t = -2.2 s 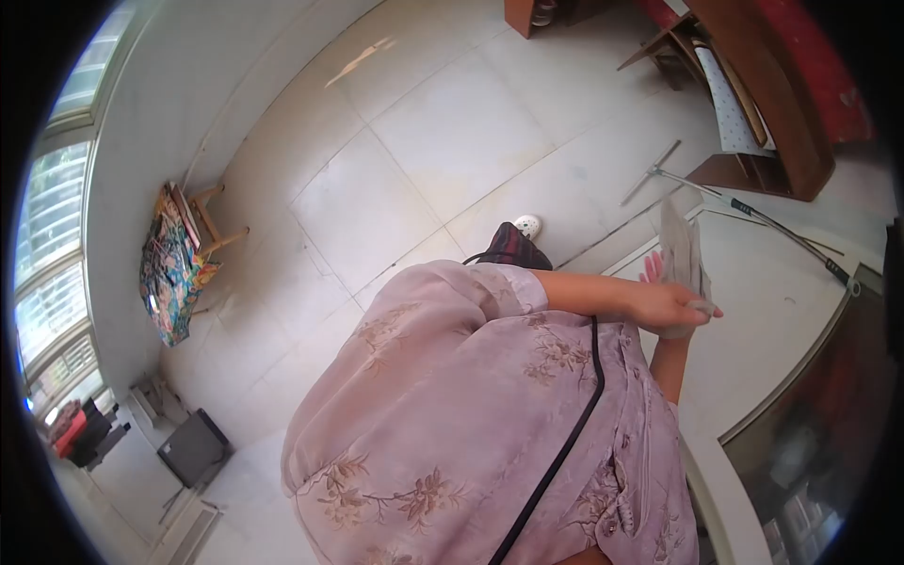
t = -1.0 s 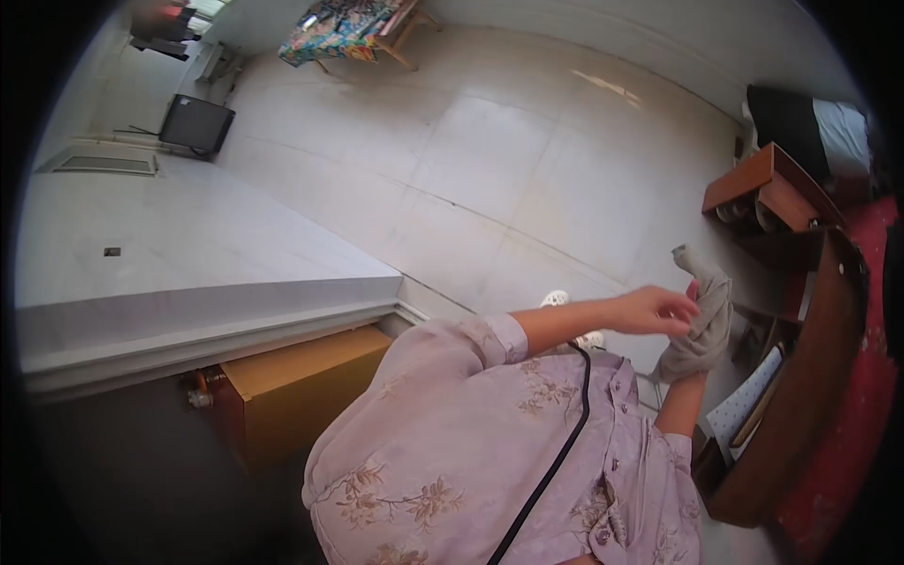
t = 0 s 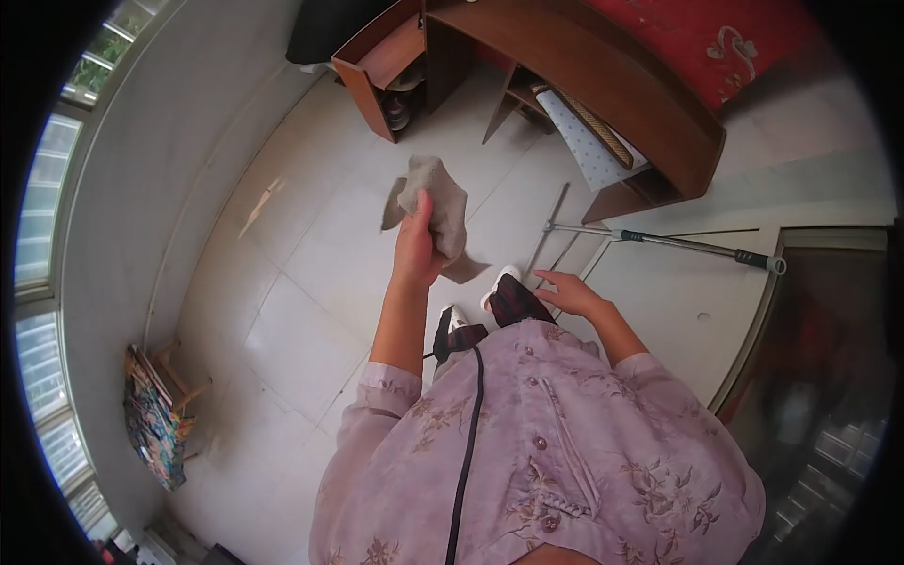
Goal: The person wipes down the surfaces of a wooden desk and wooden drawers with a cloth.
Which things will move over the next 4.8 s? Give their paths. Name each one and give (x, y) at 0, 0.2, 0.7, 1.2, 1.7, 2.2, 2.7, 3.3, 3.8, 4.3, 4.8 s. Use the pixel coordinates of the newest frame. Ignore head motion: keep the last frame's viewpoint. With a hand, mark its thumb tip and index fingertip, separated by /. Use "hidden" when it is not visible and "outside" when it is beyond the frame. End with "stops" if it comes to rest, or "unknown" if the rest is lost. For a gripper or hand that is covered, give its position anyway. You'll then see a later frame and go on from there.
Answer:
grey cleaning cloth: (435, 209) (471, 168) (635, 71) (603, 112) (501, 30) (665, 147) (550, 76) (668, 156) (651, 112) (486, 31) (563, 58)
left hand: (416, 193)/(440, 184) (489, 147)/(496, 146) (603, 23)/(607, 28) (641, 114)/(628, 88) (539, 24)/(524, 11) (681, 160)/(691, 154) (575, 88)/(565, 68) (684, 182)/(690, 173) (654, 111)/(664, 101) (499, 35)/(496, 26) (570, 63)/(581, 56)
right hand: (535, 296)/(536, 275) (566, 265)/(565, 247) (684, 209)/(689, 208) (704, 185)/(708, 193) (703, 195)/(707, 201) (704, 192)/(707, 195) (703, 192)/(705, 195) (701, 190)/(703, 193) (704, 190)/(705, 192) stops

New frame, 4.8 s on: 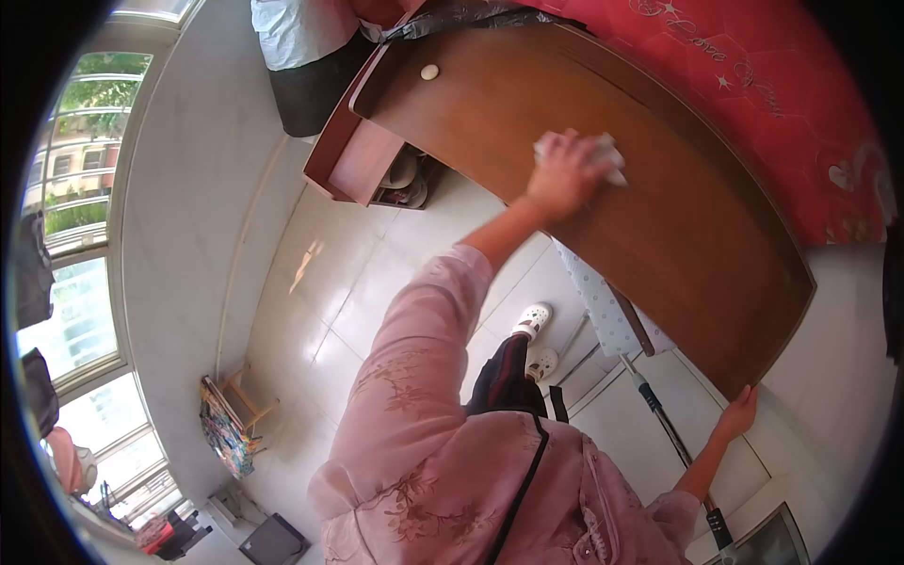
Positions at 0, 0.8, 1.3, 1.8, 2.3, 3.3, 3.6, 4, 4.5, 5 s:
grey cleaning cloth: (586, 160) (612, 176) (612, 176) (612, 176) (612, 176) (454, 29) (386, 109) (443, 115) (550, 161) (481, 159)
small round white cap: (429, 72) (433, 71) (640, 243) (679, 324) (676, 305) hidden hidden hidden hidden hidden
black plastic bag: (473, 18) (473, 18) (473, 18) outside (334, 93) (352, 154) stops
left hand: (593, 180)/(612, 164) (432, 76)/(427, 68) (635, 252)/(641, 229) (348, 17)/(346, 20) (314, 124)/(306, 111) (473, 40)/(477, 29) (388, 131)/(393, 117) (417, 116)/(404, 98) (560, 202)/(570, 180) (510, 187)/(505, 164)
right hand: (747, 385)/(753, 384) (746, 390)/(755, 388) (656, 226)/(633, 211) (689, 306)/(684, 300) (688, 291)/(683, 284) (691, 336)/(732, 325) stops

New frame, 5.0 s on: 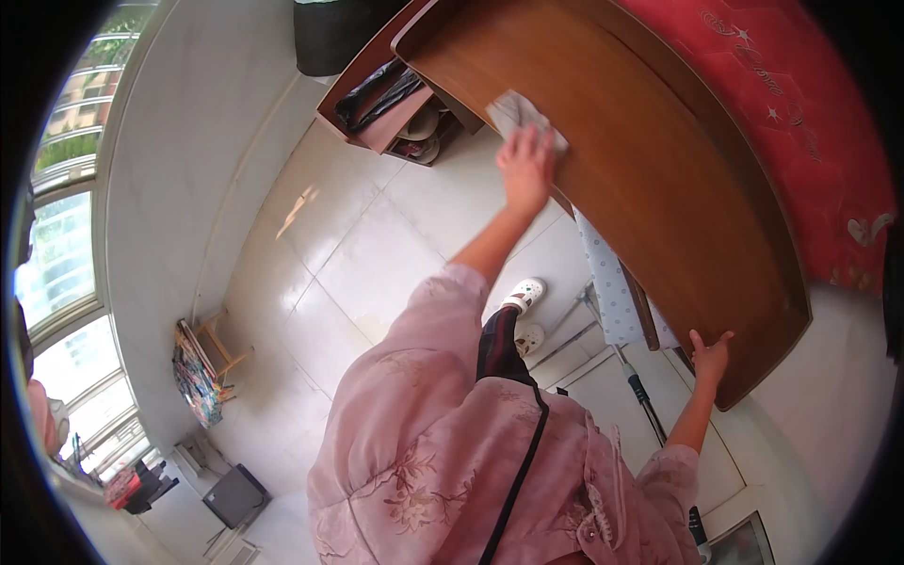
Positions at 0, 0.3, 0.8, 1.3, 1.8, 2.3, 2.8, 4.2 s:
grey cleaning cloth: (523, 124) (448, 112) (574, 212) (721, 276) (608, 46) (611, 21) (774, 259) hidden
left hand: (548, 158)/(548, 134) (459, 124)/(451, 110) (566, 222)/(556, 196) (701, 295)/(721, 298) (577, 39)/(592, 35) (660, 43)/(667, 34) (796, 295)/(803, 288) (580, 183)/(581, 179)

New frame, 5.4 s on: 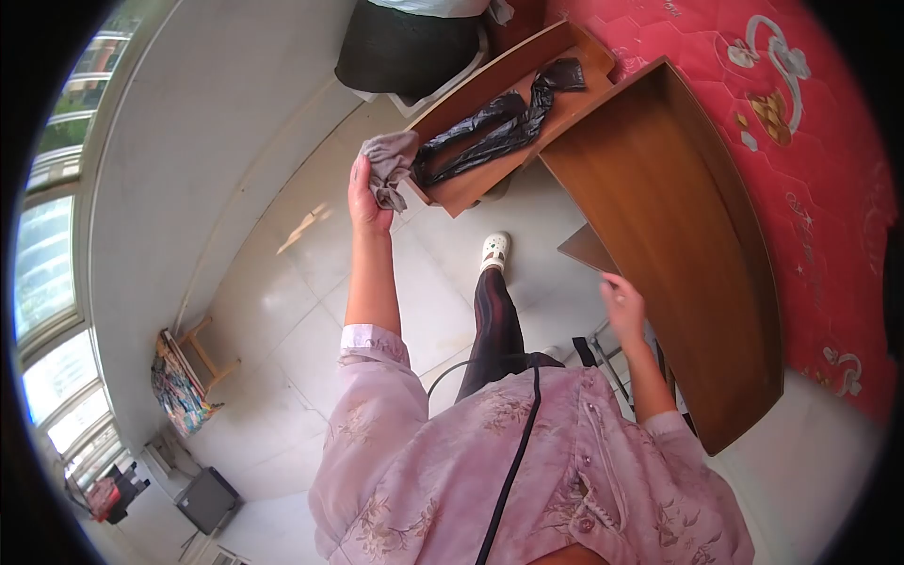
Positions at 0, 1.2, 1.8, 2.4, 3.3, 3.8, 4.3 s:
grey cleaning cloth: (388, 165) (460, 127) (566, 85) (566, 90) (475, 149) (450, 146) (518, 121)
black plastic bag: (494, 127) (637, 163) (636, 165) (632, 161) (643, 154) stops
left hand: (361, 158)/(372, 147) (482, 155)/(488, 130) (573, 105)/(585, 99) (581, 111)/(593, 106) (476, 167)/(480, 160) (449, 163)/(448, 155) (524, 132)/(522, 126)
right hand: (602, 288)/(605, 277) (736, 187)/(739, 184) (674, 189)/(680, 187) stops

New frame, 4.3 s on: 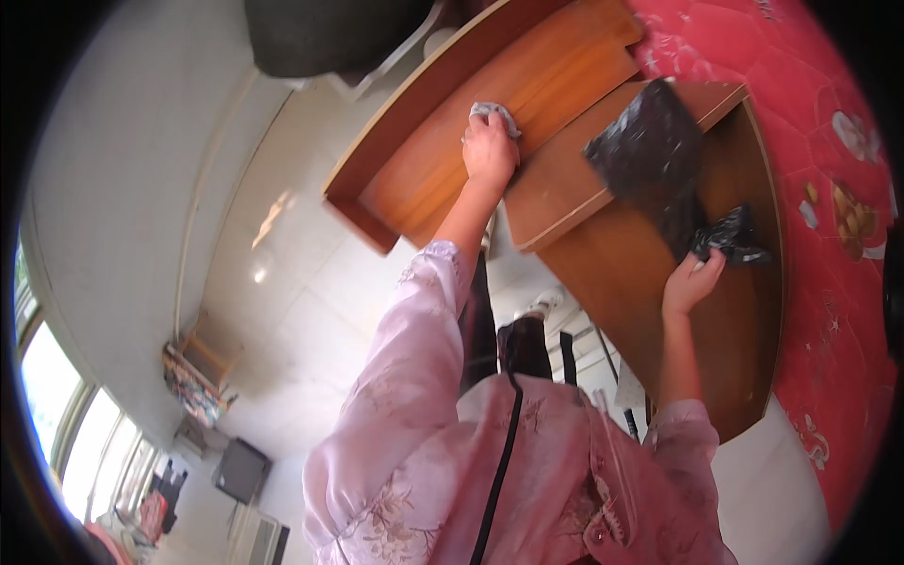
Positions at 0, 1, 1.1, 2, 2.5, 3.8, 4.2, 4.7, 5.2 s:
grey cleaning cloth: (493, 119) (626, 63) (629, 65) (566, 66) (553, 58) (632, 76) (585, 48) (576, 67) (569, 57)
black plastic bag: (664, 172) (637, 205) (635, 205) (638, 203) hidden (627, 202) (625, 200) stops
left hand: (503, 134)/(500, 126) (625, 80)/(627, 60) (627, 72)/(624, 57) (565, 45)/(541, 38) (521, 47)/(520, 42) (625, 73)/(633, 63) (564, 18)/(592, 26) (560, 40)/(560, 36) (580, 50)/(540, 9)

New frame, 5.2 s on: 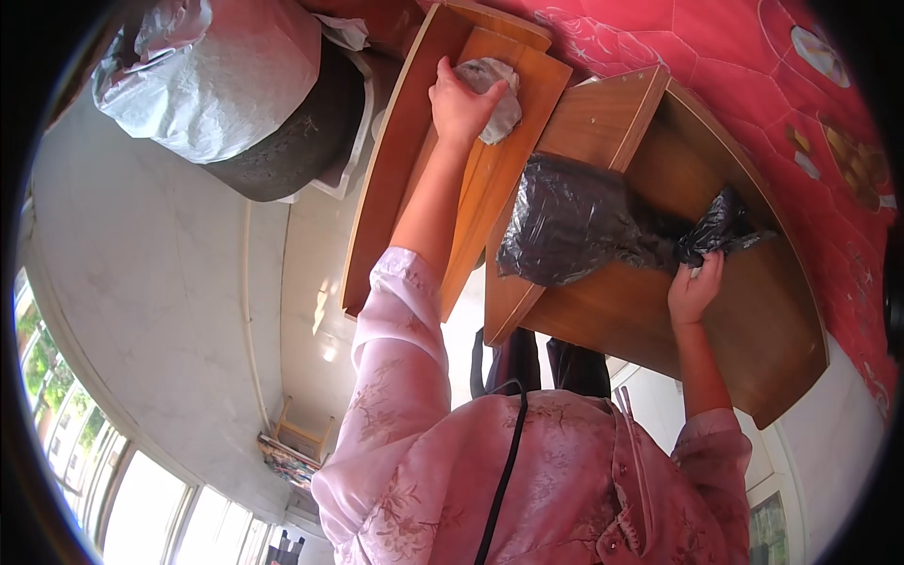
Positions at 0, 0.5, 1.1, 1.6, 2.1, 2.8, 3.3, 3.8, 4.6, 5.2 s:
grey cleaning cloth: (490, 97) (468, 86) (487, 35) (547, 72) (512, 88) (527, 70) (481, 36) (558, 90) (507, 57) (513, 111)
left hand: (496, 85)/(440, 61) (481, 120)/(489, 93) (497, 54)/(500, 44) (563, 79)/(572, 79) (489, 85)/(500, 71) (559, 81)/(567, 64) (485, 49)/(480, 34) (553, 84)/(565, 73) (507, 88)/(513, 61) (499, 125)/(499, 103)

